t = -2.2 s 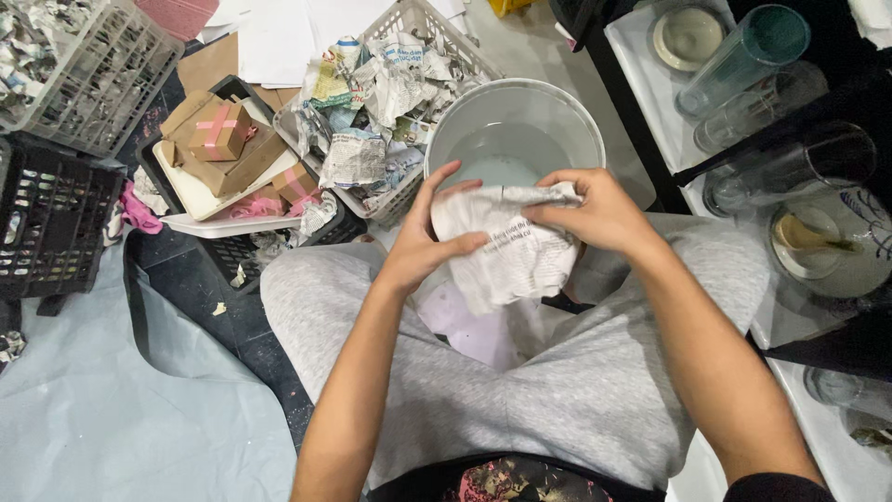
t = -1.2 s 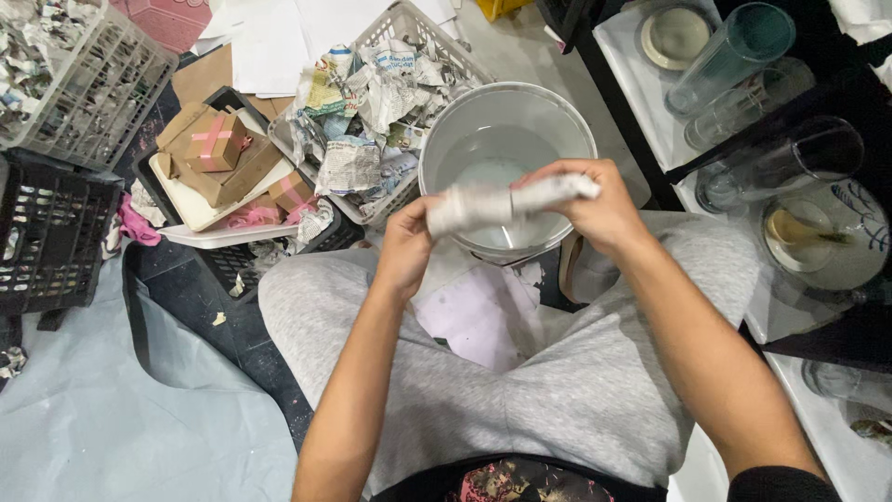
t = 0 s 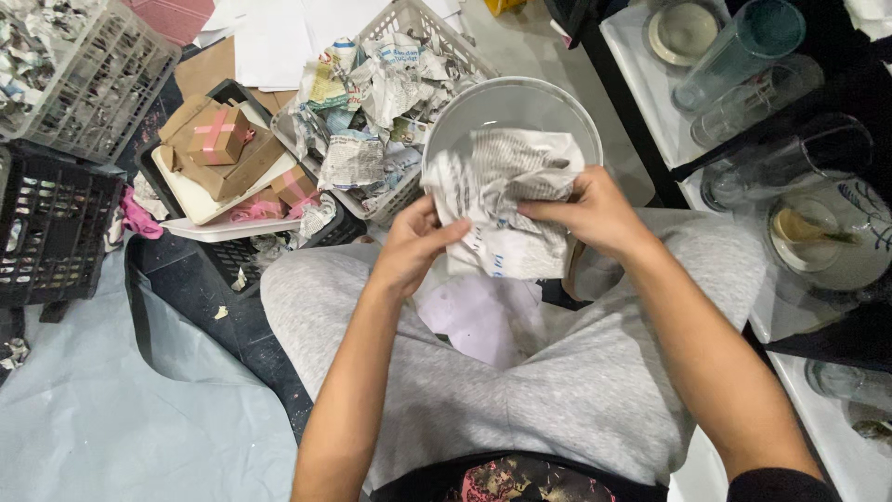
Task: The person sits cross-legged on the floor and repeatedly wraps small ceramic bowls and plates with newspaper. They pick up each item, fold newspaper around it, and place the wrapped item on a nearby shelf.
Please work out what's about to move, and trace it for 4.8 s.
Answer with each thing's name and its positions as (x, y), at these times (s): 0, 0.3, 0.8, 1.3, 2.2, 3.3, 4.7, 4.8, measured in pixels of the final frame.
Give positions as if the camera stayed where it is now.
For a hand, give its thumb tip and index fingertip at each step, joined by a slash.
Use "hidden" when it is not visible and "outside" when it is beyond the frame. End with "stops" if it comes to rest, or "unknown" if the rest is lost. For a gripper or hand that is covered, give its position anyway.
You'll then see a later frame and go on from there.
black-and-white newspaper piece: (502, 202) (503, 235) (508, 261) (504, 261) (412, 158) hidden hidden hidden
left hand: (464, 225)/(465, 195) (457, 228)/(468, 210) (451, 221)/(466, 213) (502, 275)/(519, 264) (398, 191)/(410, 177) (504, 197)/(510, 182) outside/(842, 478) outside/(846, 479)
right hand: (525, 210)/(518, 186) (534, 218)/(515, 201) (540, 248)/(526, 260) (524, 235)/(507, 199) (435, 165)/(415, 157) (491, 275)/(498, 237) outside outside

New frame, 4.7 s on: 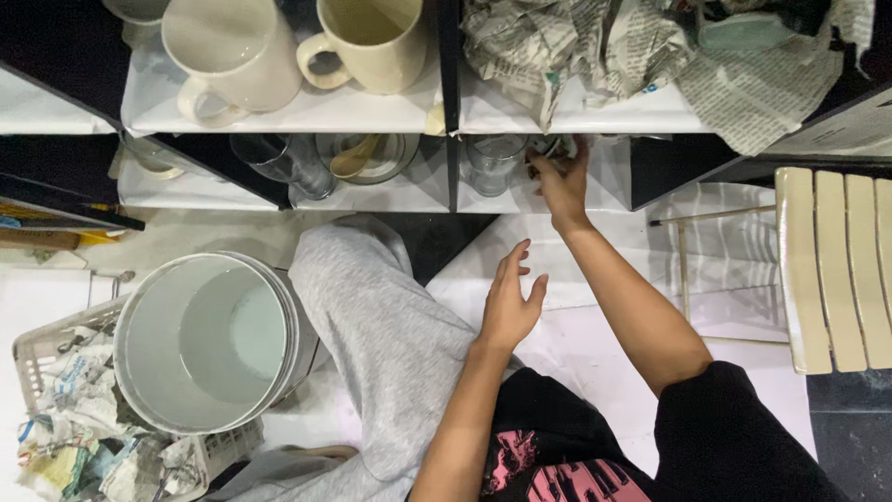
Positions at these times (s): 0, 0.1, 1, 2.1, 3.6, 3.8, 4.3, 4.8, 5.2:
colorful newspaper sheet with red headline: (553, 148) (553, 148) (544, 145) (588, 223) (285, 414) (261, 432) (228, 432) (159, 408) (147, 427)
small blue-and-white floral plate: hidden hidden hidden hidden hidden hidden (191, 435) (170, 426) (183, 418)
left hand: (544, 282)/(526, 241) (545, 281)/(526, 241) (543, 288)/(528, 247) (502, 263)/(511, 258) (297, 428)/(293, 405) (289, 435)/(293, 406) (238, 446)/(244, 416) (215, 469)/(113, 474) (134, 499)/(150, 445)
right hand: (534, 159)/(576, 137) (531, 160)/(574, 129) (540, 145)/(542, 134) (586, 249)/(606, 225) (165, 458)/(144, 457) (213, 460)/(171, 452) (222, 429)/(223, 412) (185, 392)/(193, 384) (179, 396)/(180, 390)

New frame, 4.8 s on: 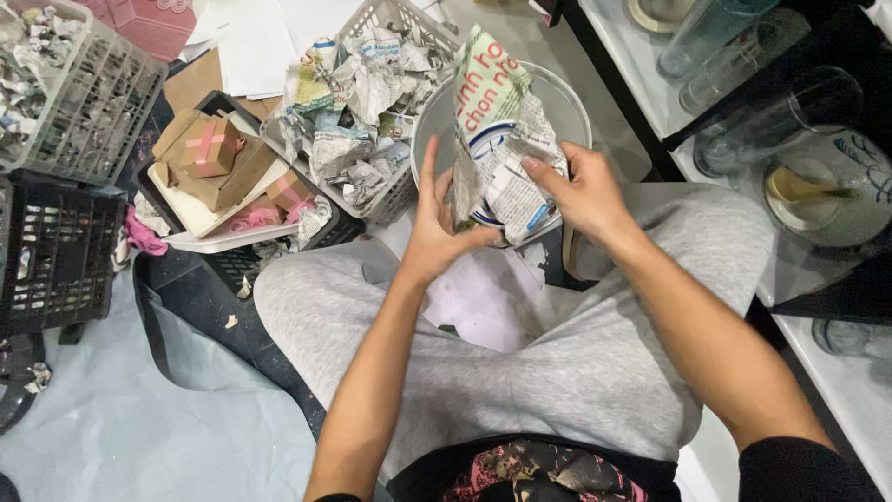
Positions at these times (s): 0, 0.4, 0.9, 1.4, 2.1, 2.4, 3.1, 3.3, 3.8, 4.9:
colorful newspaper sheet with red headline: (502, 151) (468, 145) (463, 146) (461, 152) (449, 146) (445, 144) (473, 149) (473, 151) (471, 148) (510, 171)
small blue-and-white floral plate: (495, 170) (491, 173) (482, 182) (480, 182) (474, 179) (471, 177) (468, 172) (476, 179) (495, 189) outside
left hand: (495, 237)/(432, 145) (408, 170)/(438, 151) (469, 190)/(480, 175) (463, 186)/(471, 171) (456, 182)/(466, 169) (454, 180)/(464, 167) (439, 177)/(449, 163) (446, 182)/(458, 169) (467, 186)/(470, 169) (486, 173)/(492, 168)
right hand: (528, 165)/(524, 163) (529, 164)/(520, 157) (515, 173)/(509, 164) (559, 138)/(517, 178) (506, 236)/(507, 177) (513, 190)/(515, 173) (575, 167)/(584, 128) (590, 132)/(594, 101) (527, 166)/(543, 157) (594, 23)/(589, 26)

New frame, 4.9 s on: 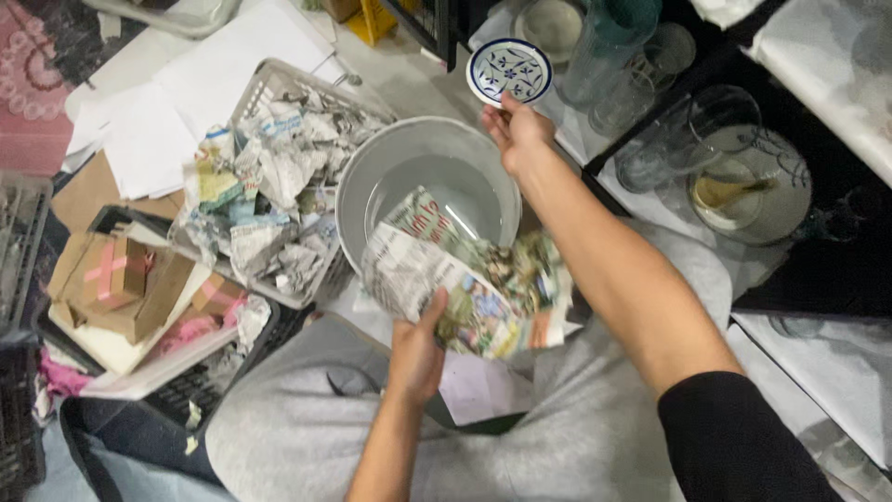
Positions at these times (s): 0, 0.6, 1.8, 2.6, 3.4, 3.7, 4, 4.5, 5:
colorful newspaper sheet with red headline: (463, 279) (478, 268) (479, 272) (448, 267) (434, 372) (440, 389) (461, 400) (415, 371) (448, 376)
small blue-and-white floral plate: (509, 72) (536, 25) (557, 8) (553, 18) stops
left hand: (439, 293)/(443, 276) (455, 277)/(458, 267) (456, 279)/(460, 271) (445, 290)/(428, 264) (287, 408)/(297, 362) (337, 400)/(344, 377) (430, 420)/(447, 398) (399, 346)/(422, 336) (414, 381)/(425, 356)
right hand: (506, 96)/(501, 99) (526, 36)/(516, 44) (543, 30)/(520, 32) (452, 111)/(447, 120) (467, 303)/(456, 298) (457, 322)/(441, 327) (447, 340)/(405, 317) (422, 401)/(401, 377) (445, 369)/(417, 333)

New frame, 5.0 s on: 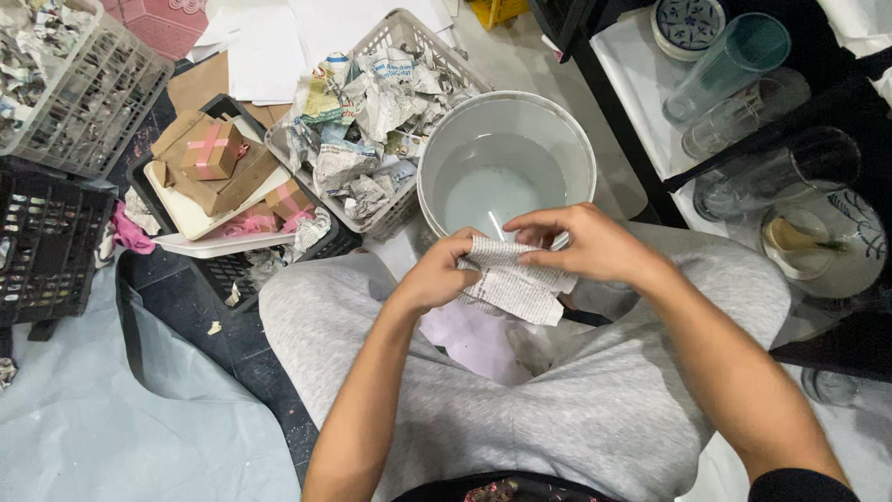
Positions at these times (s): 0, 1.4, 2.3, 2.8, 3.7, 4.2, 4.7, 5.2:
colorful newspaper sheet with red headline: (519, 279) (514, 230) (543, 284) (507, 250) (388, 147) hidden hidden hidden
left hand: (479, 280)/(497, 261) (473, 239)/(471, 204) (520, 282)/(539, 292) (497, 248)/(512, 240) (323, 198)/(317, 194) (364, 172)/(363, 167) (519, 225)/(523, 213) (722, 420)/(766, 398)
right hand: (526, 264)/(509, 227) (550, 213)/(541, 194) (554, 236)/(533, 228) (516, 253)/(506, 230) (399, 147)/(391, 146) (410, 168)/(394, 157) (533, 255)/(532, 235) outside

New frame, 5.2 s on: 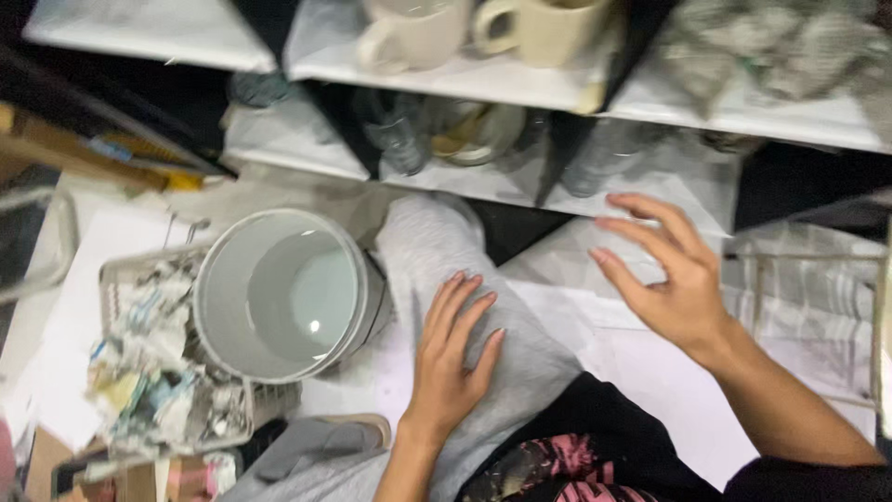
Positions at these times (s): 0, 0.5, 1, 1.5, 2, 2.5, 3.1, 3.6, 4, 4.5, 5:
small newspaper-wrapped dish: hidden outside outside outside outside outside outside (703, 251) (591, 285) (553, 268) (434, 298)
loose crumpled newspaper wad: hidden hidden hidden hidden hidden hidden hidden (726, 407) (624, 355) (644, 278) (670, 179)
left hand: (497, 333)/(491, 297) (655, 342)/(664, 300) (657, 348)/(665, 305) (649, 349)/(656, 309) (677, 346)/(688, 300) (657, 346)/(663, 298) (656, 344)/(649, 298) (612, 363)/(588, 245) (584, 295)/(584, 268) (535, 278)/(540, 253) (417, 315)/(404, 275)
right hand: (596, 256)/(599, 224) (777, 21)/outside outside outside outside outside (878, 8)/outside (726, 346)/(737, 325) (649, 344)/(625, 325) (685, 291)/(656, 263) (652, 213)/(670, 174)

